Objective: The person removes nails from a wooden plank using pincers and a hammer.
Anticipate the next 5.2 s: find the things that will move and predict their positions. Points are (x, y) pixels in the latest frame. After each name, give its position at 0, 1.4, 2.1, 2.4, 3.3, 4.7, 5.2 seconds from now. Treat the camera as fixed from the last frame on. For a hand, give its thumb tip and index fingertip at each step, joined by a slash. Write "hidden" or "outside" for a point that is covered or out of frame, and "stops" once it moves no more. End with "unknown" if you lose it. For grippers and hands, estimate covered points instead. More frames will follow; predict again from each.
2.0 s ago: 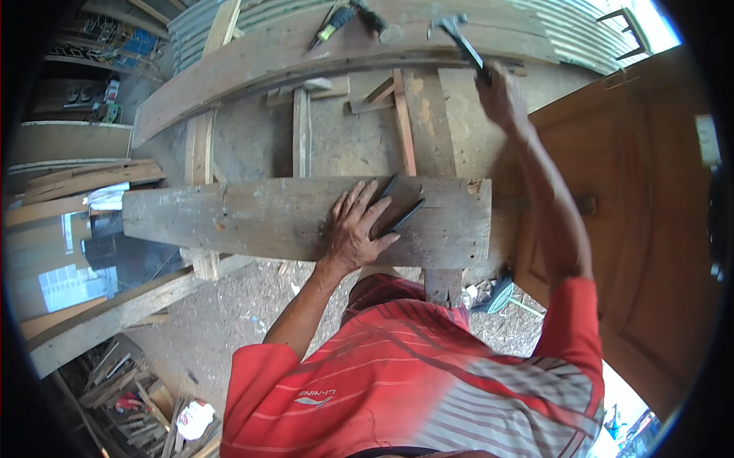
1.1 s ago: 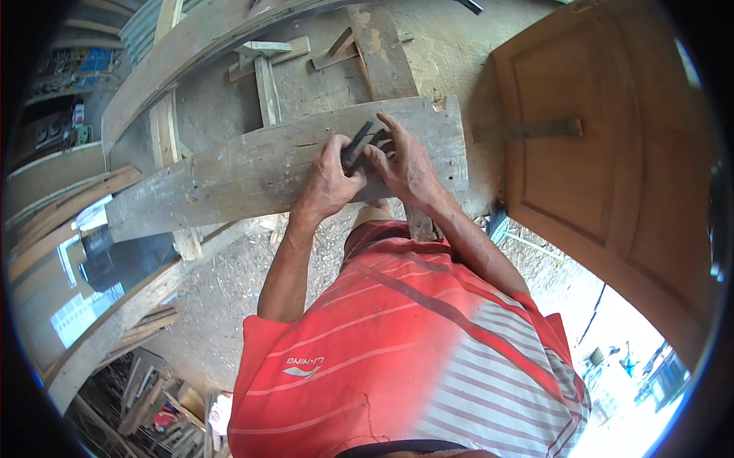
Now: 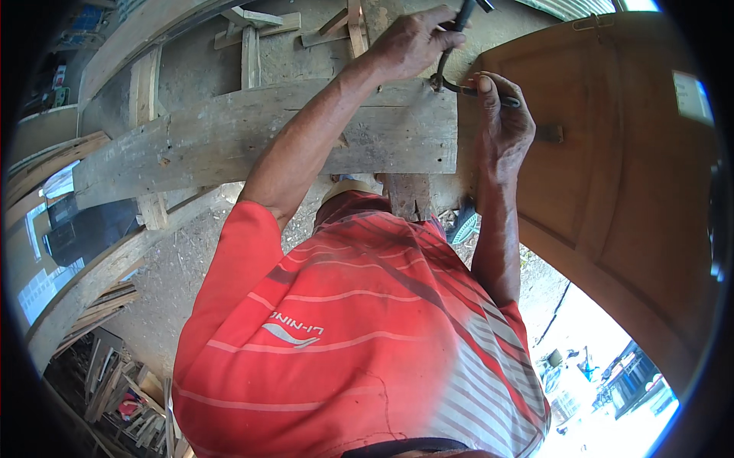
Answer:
weathered wooden plank: (264, 135) (272, 133) (278, 142) (279, 144) (312, 156) (317, 202) (326, 214)
black-handled pincers: (452, 76) (451, 68) (461, 62) (470, 79) hidden hidden hidden
left hand: (463, 42)/(462, 30) (385, 63)/(367, 81) (364, 68)/(349, 82) (362, 65)/(352, 76) (382, 120)/(341, 87) (352, 220)/(325, 212) (336, 237)/(330, 222)
right hand: (481, 81)/(479, 77) (462, 35)/(458, 38) (464, 40)/(464, 31) (529, 57)/(525, 56) (501, 169)/(493, 171) (449, 196)/(461, 177) (448, 203)/(459, 187)

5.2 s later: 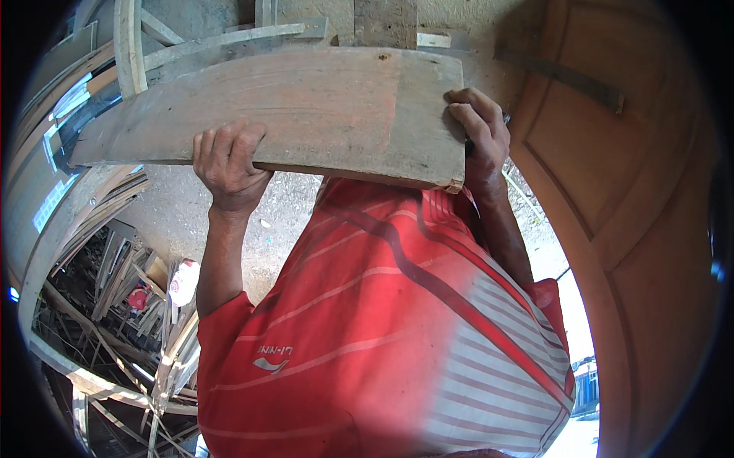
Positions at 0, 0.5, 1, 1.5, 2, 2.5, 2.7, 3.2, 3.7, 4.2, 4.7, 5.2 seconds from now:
weathered wooden plank: (287, 112) (284, 94) (231, 104) (296, 37) (310, 31) (251, 39) (242, 41) (211, 32) (226, 9) outside stops
black-handled pincers: hidden hidden hidden hidden (535, 202) (465, 72) (472, 67) (450, 39) outside outside outside outside
left hand: (278, 142)/(262, 125) (273, 138)/(275, 105) (124, 153)/(146, 134) (173, 95)/(181, 81) (185, 88)/(194, 73) (176, 91)/(185, 78) (161, 99)/(173, 80) (154, 80)/(168, 66) (201, 65)/(208, 79) outside unknown
right hand: (438, 126)/(453, 107) (448, 112)/(465, 88) (459, 111)/(463, 93) (513, 83)/(529, 49) (571, 131)/(591, 115) (574, 74)/(559, 46) (570, 63)/(558, 45) (559, 40)/(543, 26) outside outside outside outside

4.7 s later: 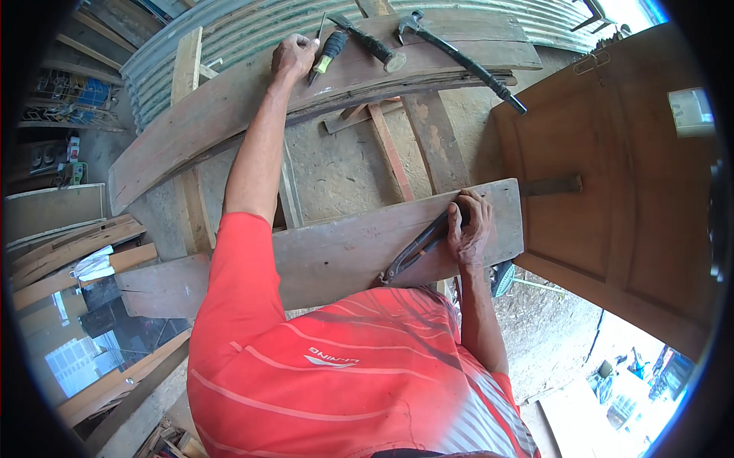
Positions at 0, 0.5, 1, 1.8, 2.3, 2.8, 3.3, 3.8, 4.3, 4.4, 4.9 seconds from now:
black-handled pincers: (417, 246) (419, 245) (451, 242) stops
claw hammer: (461, 57) (461, 57) (461, 57) (557, 197) (586, 317) (573, 317) (572, 330) (556, 321) (561, 329) (595, 361) (569, 355)
thin metal punch rod: (320, 29) (319, 24) (253, 81) (277, 113) (519, 209) (526, 226) (523, 239) (523, 248) (524, 256) (534, 253) (527, 201)
left hand: (318, 40)/(307, 44) (315, 39)/(307, 40) (250, 63)/(259, 62) (262, 100)/(264, 88) (521, 220)/(524, 210) (523, 234)/(525, 229) (513, 249)/(516, 244) (510, 250)/(515, 248) (512, 255)/(515, 251) (514, 249)/(517, 246) (519, 225)/(519, 222)
right hand: (452, 205)/(462, 197) (454, 207)/(463, 199) (496, 79)/(505, 61) (519, 199)/(520, 197) (560, 301)/(556, 302) (549, 310)/(545, 311) (543, 326)/(543, 322) (531, 339)/(541, 336) (535, 346)/(542, 346) (560, 366)/(562, 363) (534, 357)/(533, 354)

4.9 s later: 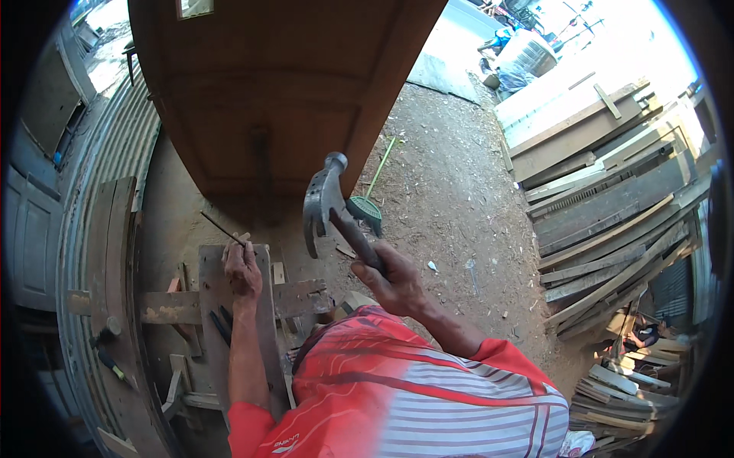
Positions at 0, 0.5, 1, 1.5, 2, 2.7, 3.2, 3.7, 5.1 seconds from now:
claw hammer: (351, 231) (339, 254) (338, 272) (364, 263) (334, 277) (316, 312) (398, 421) (429, 424) (343, 279)
thin metal punch rod: (226, 231) (268, 226) (225, 239) (230, 266) (259, 271) (279, 270) (294, 268) (293, 268) (189, 369)
left hand: (248, 243)/(249, 239) (260, 256)/(259, 258) (233, 271)/(242, 267) (267, 275)/(266, 275) (280, 285)/(277, 282) (287, 284)/(284, 281) (290, 287)/(287, 284) (288, 286)/(285, 286) (194, 377)/(204, 384)
right hand: (359, 267)/(365, 260) (351, 285)/(361, 281) (353, 298)/(362, 292) (373, 283)/(382, 281) (353, 299)/(363, 287) (350, 322)/(355, 304) (438, 332)/(423, 311) (452, 328)/(437, 303) (347, 297)/(363, 297)

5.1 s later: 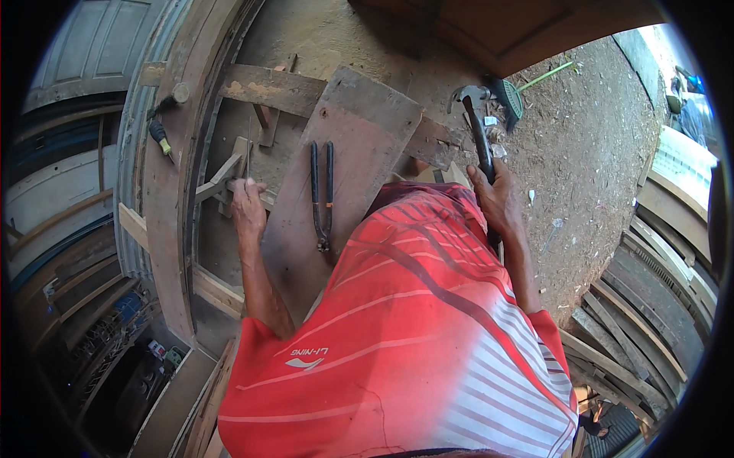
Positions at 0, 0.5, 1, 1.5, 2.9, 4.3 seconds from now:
weathered wooden plank: (292, 246) (306, 229) (294, 206) stops
claw hammer: (482, 149) (487, 132) (508, 145) (514, 180) (652, 219) (563, 175)
thin metal punch rod: (249, 166) (261, 149) (340, 68) (420, 59) (442, 57) (400, 33)
left hand: (250, 176)/(257, 186) (271, 169)/(271, 178) (355, 88)/(367, 86) (435, 86)/(431, 83) (442, 89)/(441, 86) (428, 71)/(429, 66)
right hand: (470, 168)/(482, 178) (477, 146)/(486, 155) (496, 156)/(502, 170) (506, 190)/(508, 202) (613, 216)/(598, 210) (540, 195)/(539, 200)

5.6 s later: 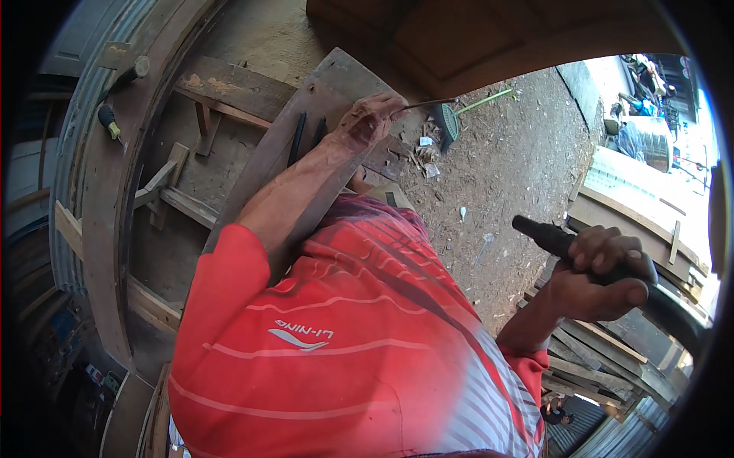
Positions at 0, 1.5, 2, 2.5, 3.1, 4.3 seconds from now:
weathered wooden plank: (239, 200) (239, 200) (222, 184) (196, 180) (220, 194) (216, 213)
black-handled pincers: (305, 141) (293, 162) hidden hidden hidden hidden
claw hammer: (642, 286) (455, 118) (455, 123) (466, 153) (468, 153) (442, 109)
thin metal punch rod: (424, 104) (446, 136) (446, 149) (448, 182) (454, 190) (445, 142)
left hand: (407, 114)/(403, 109) (315, 215)/(308, 160) (238, 192)/(230, 140) (203, 145)/(194, 136) (219, 144)/(220, 144) (207, 120)/(192, 160)
right hand: (616, 269)/(597, 235) (441, 123)/(441, 127) (442, 135)/(441, 138) (453, 158)/(452, 160) (461, 158)/(460, 159) (433, 112)/(437, 118)

